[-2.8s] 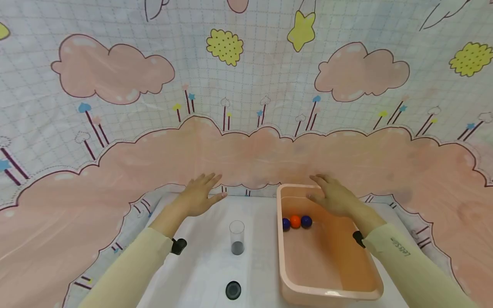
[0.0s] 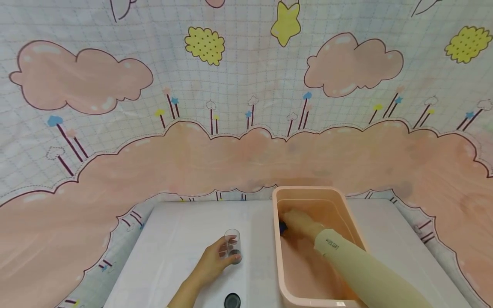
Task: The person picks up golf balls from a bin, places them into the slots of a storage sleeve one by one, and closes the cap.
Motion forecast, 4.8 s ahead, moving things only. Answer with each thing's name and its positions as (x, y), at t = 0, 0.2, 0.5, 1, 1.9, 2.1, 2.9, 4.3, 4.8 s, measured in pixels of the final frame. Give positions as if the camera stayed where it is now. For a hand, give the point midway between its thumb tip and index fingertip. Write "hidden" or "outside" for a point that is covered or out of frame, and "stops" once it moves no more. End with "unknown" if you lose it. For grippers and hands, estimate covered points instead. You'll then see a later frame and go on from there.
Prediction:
clear plastic storage sleeve: (233, 246) (233, 247) (231, 248) (229, 248) (232, 245) (233, 245) (242, 245) (250, 246) (251, 245)
blue golf ball: (283, 227) (283, 226) (284, 224) (286, 221) (295, 212) (295, 212) (285, 220) (264, 232) (241, 253)
left hand: (233, 246) (233, 246) (231, 246) (228, 246) (231, 247) (232, 246) (242, 246) (250, 245) (250, 246)

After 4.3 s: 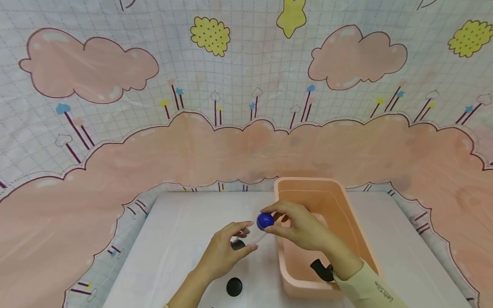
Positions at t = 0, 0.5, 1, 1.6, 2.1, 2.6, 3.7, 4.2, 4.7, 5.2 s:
blue golf ball: (265, 222) (242, 241) (242, 245) (239, 244) stops
right hand: (258, 221) (258, 222) (259, 223) (276, 209) (286, 201) (290, 202) (299, 221) (298, 222) (299, 223) (302, 214)

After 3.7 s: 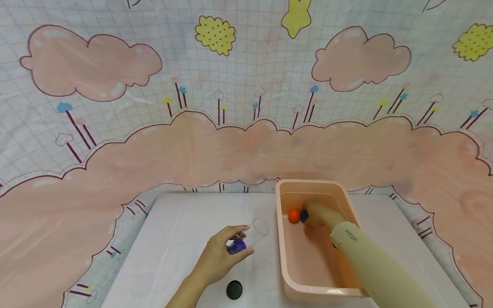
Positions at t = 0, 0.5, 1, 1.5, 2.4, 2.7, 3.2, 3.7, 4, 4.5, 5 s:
blue golf ball: (304, 216) (304, 221) (306, 221) (310, 212) (302, 202) (296, 207) (284, 216) (277, 223) (273, 227) (269, 232) (267, 234)
right hand: (299, 221) (298, 223) (300, 223) (302, 215) (294, 203) (289, 207) (276, 216) (270, 222) (266, 226) (262, 231) (260, 234)

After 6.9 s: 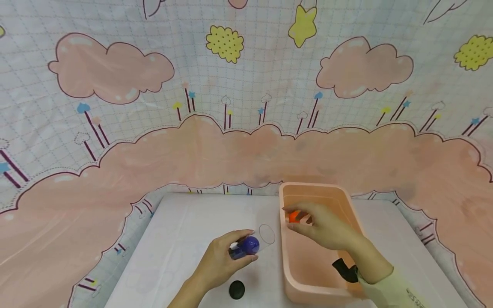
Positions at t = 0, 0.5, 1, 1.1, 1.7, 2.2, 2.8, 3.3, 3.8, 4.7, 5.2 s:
right hand: (280, 219) (294, 204) (290, 207) (289, 208) (288, 221) (290, 225) (290, 227) (292, 226) (293, 216) (291, 210) (290, 216)

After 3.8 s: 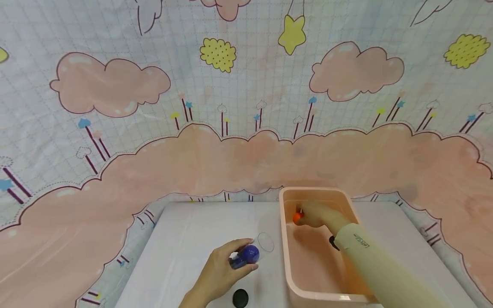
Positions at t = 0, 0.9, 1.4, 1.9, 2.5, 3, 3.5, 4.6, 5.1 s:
orange golf ball: (298, 218) (298, 213) (297, 218) (292, 230) (282, 240) (274, 246) (271, 248) (265, 253) (261, 255)
right hand: (294, 220) (290, 214) (288, 219) (283, 231) (274, 238) (267, 244) (264, 246) (262, 248) (258, 252)

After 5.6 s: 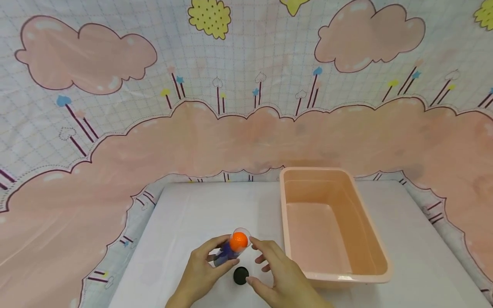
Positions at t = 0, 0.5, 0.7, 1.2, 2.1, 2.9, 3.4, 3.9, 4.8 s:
clear plastic storage sleeve: (233, 247) (224, 250) (225, 252) (228, 254) (224, 254) (229, 255) (237, 260) (240, 263) (244, 258)
black round cap: (241, 275) (241, 275) (241, 275) (241, 275) (242, 274) (253, 259) (251, 252) (251, 253) (256, 248)
blue golf ball: (224, 256) (217, 258) (217, 260) (221, 262) (218, 262) (222, 264) (229, 268) (232, 271) (236, 266)
blue golf ball: (230, 250) (222, 252) (222, 254) (226, 256) (222, 257) (226, 258) (234, 262) (237, 265) (241, 260)
orange golf ball: (239, 241) (230, 243) (229, 245) (232, 248) (228, 248) (233, 249) (240, 254) (242, 258) (246, 254)
left hand: (231, 249) (222, 251) (222, 252) (226, 255) (223, 255) (228, 256) (237, 260) (241, 262) (243, 257)
right hand: (244, 256) (235, 268) (234, 272) (230, 278) (233, 273) (243, 266) (241, 258) (241, 259) (247, 253)

